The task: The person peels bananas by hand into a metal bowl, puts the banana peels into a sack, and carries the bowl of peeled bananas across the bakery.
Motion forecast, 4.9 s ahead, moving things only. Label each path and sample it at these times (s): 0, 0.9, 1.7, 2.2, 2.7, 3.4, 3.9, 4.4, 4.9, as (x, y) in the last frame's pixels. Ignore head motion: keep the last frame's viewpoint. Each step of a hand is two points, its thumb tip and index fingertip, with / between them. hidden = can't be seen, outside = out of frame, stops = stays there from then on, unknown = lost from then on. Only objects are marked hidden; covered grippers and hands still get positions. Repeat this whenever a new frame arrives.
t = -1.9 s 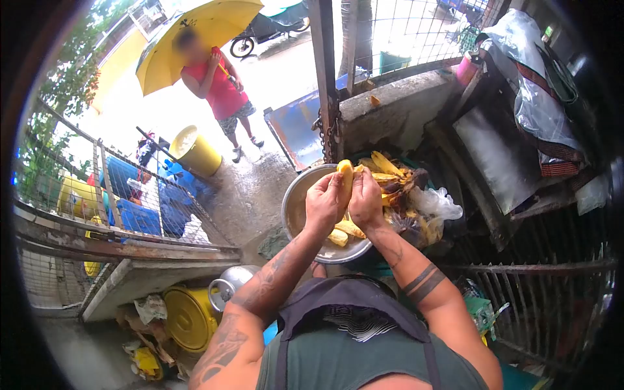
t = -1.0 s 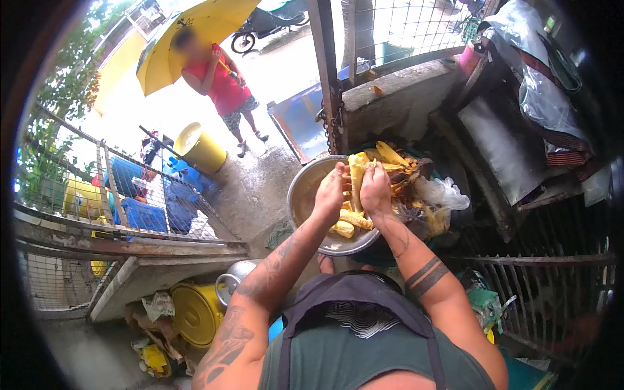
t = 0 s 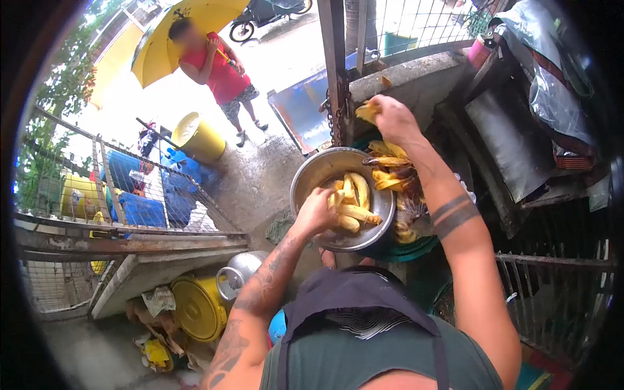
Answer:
yellow banana bunch with empty peels: (390, 174) (398, 172) (438, 144) (425, 156) (406, 165) (388, 142) (372, 144) stops
ripe banana: hidden (390, 164) (423, 137) (413, 130) (379, 145) (325, 189) (334, 179) (360, 172) (361, 174)
left hand: (335, 206)/(331, 186) (334, 201)/(330, 187) (426, 146)/(433, 128) (422, 143)/(414, 123) (384, 131)/(388, 126) (325, 183)/(327, 173) (336, 180)/(338, 172) (359, 177)/(359, 170) (365, 183)/(358, 171)
right hand: (379, 113)/(376, 102) (415, 175)/(426, 159) (471, 146)/(468, 131) (441, 148)/(436, 120) (418, 141)/(418, 138) (413, 126)/(417, 128) (379, 140)/(385, 130) (365, 170)/(364, 161) (372, 172)/(368, 162)

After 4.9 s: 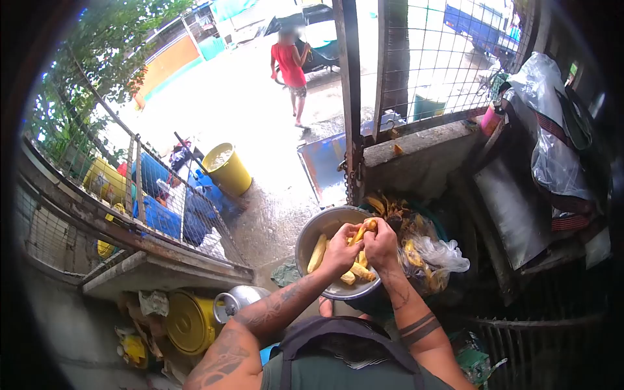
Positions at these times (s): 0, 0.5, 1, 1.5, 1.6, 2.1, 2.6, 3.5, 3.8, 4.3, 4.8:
dark banana stalk with overripe peels: hidden (392, 222) (392, 222) (392, 222) (392, 222) (392, 222) (392, 222) (392, 222) (392, 222) (392, 222) (402, 206)
ripe banana: (362, 232) (355, 232) (332, 211) (367, 215) (372, 215) (381, 220) (366, 223) (356, 228) (350, 229) (333, 251) (331, 252)
yellow banana peel: hidden hidden hidden hidden hidden hidden (369, 226) (397, 213) (397, 208) (436, 200) (455, 218)
left hand: (364, 240)/(360, 229) (353, 229)/(356, 225) (326, 207)/(332, 199) (360, 218)/(364, 217) (364, 215)/(368, 216) (377, 225)/(374, 220) (360, 220)/(366, 219) (360, 231)/(352, 220) (351, 233)/(342, 221) (337, 242)/(330, 220) (399, 216)/(399, 192)
right hand: (371, 231)/(369, 222) (360, 236)/(363, 232) (364, 249)/(368, 247) (373, 218)/(369, 217) (381, 216)/(375, 214) (386, 222)/(389, 223) (357, 230)/(367, 223) (393, 212)/(394, 214) (393, 208)/(389, 211) (440, 190)/(431, 193) (461, 210)/(453, 212)

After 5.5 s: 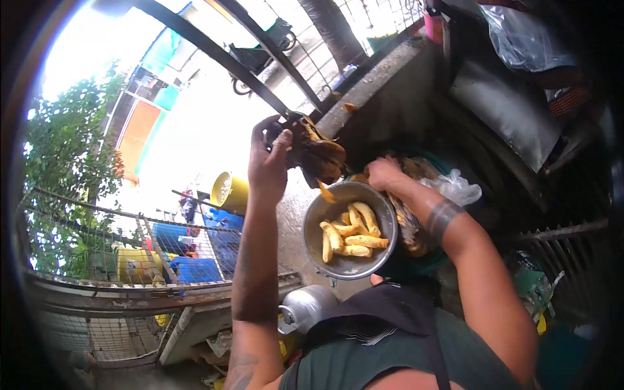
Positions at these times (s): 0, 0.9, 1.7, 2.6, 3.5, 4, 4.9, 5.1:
dark banana stalk with overripe peels: (310, 149) (324, 198) (298, 198) (285, 210) (272, 221) (267, 221) (256, 222) (257, 222)
soft overripe banana: hidden (343, 198) (344, 200) (368, 221) (362, 209) (354, 207) (365, 204) (369, 205)
left hand: (287, 133)/(281, 118) (322, 198)/(308, 181) (293, 191)/(278, 179) (283, 203)/(265, 190) (270, 216)/(253, 204) (265, 216)/(249, 203) (257, 221)/(243, 204) (257, 220)/(243, 204)
right hand: (374, 172)/(371, 167) (344, 210)/(353, 194) (357, 217)/(350, 203) (364, 224)/(365, 211) (359, 210)/(355, 199) (354, 213)/(359, 206) (363, 195)/(367, 194) (361, 197)/(360, 192)

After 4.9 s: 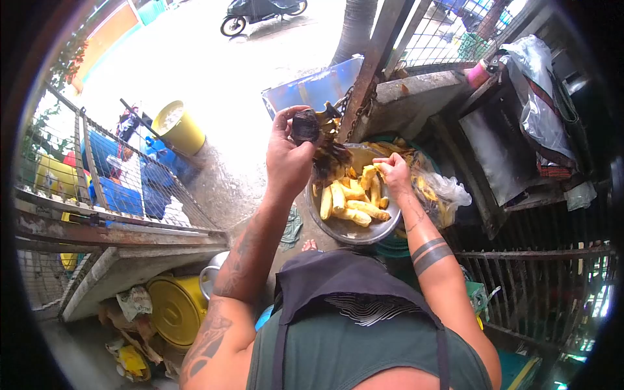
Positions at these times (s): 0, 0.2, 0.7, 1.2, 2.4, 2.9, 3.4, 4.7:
dark banana stalk with overripe peels: (318, 139) (320, 139) (326, 150) (355, 159) (397, 155) (381, 154) (373, 150) (392, 135)
soft overripe banana: (369, 176) (369, 179) (365, 187) (369, 180) (401, 190) (401, 190) hidden hidden
soft overripe banana: hidden hidden hidden hidden hidden (388, 164) (384, 163) (383, 179)
left hand: (314, 139)/(306, 111) (316, 137)/(307, 111) (327, 145)/(311, 119) (347, 153)/(332, 129) (399, 157)/(393, 131) (387, 151)/(376, 130) (368, 144)/(344, 132) (391, 133)/(358, 109)
right hand: (380, 166)/(382, 166) (373, 167)/(372, 162) (370, 195)/(364, 181) (370, 178)/(375, 172) (402, 166)/(396, 158) (391, 172)/(389, 162) (392, 175)/(389, 163) (389, 184)/(390, 169)

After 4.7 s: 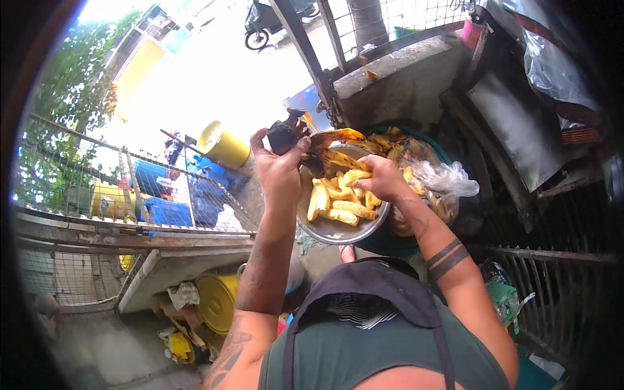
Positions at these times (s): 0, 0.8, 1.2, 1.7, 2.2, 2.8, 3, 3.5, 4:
dark banana stalk with overripe peels: (304, 141) (281, 154) (276, 159) (286, 158) (292, 154) (306, 145) (305, 141) (364, 111) (376, 138)
left hand: (304, 139)/(271, 128) (274, 150)/(244, 139) (263, 157)/(236, 148) (263, 159)/(240, 149) (268, 154)/(249, 141) (290, 143)/(265, 126) (290, 137)/(269, 123) (351, 105)/(334, 93) (351, 150)/(344, 135)
right hand: (358, 182)/(359, 166) (353, 181)/(352, 173) (350, 179)/(353, 170) (351, 197)/(345, 188) (353, 196)/(346, 189) (359, 196)/(357, 190) (362, 189)/(358, 179) (421, 123)/(421, 117) (375, 142)/(379, 129)

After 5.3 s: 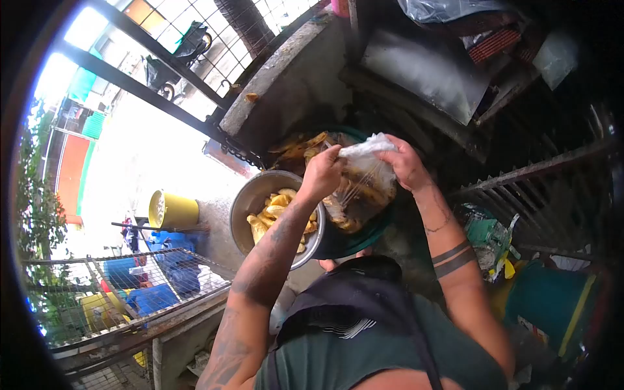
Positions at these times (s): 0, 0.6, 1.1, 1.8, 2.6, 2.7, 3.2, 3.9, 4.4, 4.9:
clear plastic bag of banana peels: (359, 187) (344, 189) (378, 212) (241, 197) (131, 192) (130, 187) (145, 189) (108, 240) (106, 289) (134, 308)
left hand: (346, 161)/(346, 154) (316, 180)/(314, 149) (259, 253)/(244, 240) (177, 231)/(191, 215) (166, 231)/(164, 224) (161, 237)/(160, 233) (178, 262)/(177, 264) (182, 259)/(187, 265) (206, 229)/(209, 228) (199, 210)/(204, 209)
right hand: (376, 154)/(370, 142) (355, 161)/(353, 154) (441, 171)/(448, 157) (271, 30)/(268, 3) (114, 174)/(115, 172) (113, 168)/(114, 166) (117, 174)/(119, 172) (87, 233)/(87, 234) (81, 286)/(81, 289) (111, 306)/(111, 306)

